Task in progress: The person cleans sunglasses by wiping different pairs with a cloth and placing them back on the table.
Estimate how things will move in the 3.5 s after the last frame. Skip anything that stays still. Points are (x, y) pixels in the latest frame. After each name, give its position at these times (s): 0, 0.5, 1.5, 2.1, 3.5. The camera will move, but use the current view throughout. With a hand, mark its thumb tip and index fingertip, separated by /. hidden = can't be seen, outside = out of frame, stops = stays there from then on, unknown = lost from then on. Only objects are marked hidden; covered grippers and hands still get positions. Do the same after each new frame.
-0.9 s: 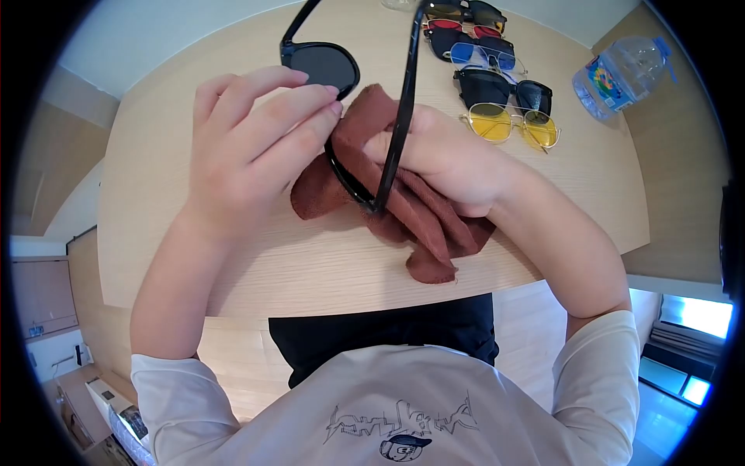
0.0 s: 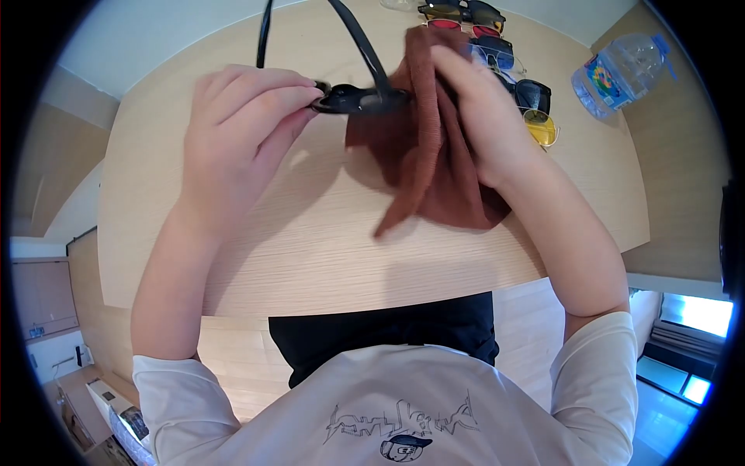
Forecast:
black round-lens sunglasses: (326, 96) (346, 139) (357, 143) (353, 117) (279, 75)
brown cleaning cloth: (425, 146) (413, 155) (450, 111) (430, 181) (442, 232)
left hand: (294, 115)/(308, 97) (322, 151)/(337, 136) (316, 137)/(357, 117) (307, 134)/(341, 101) (274, 66)/(284, 52)
right hand: (426, 50)/(398, 63) (378, 106)/(361, 100) (463, 28)/(412, 42) (420, 62)/(373, 77) (370, 316)/(356, 326)

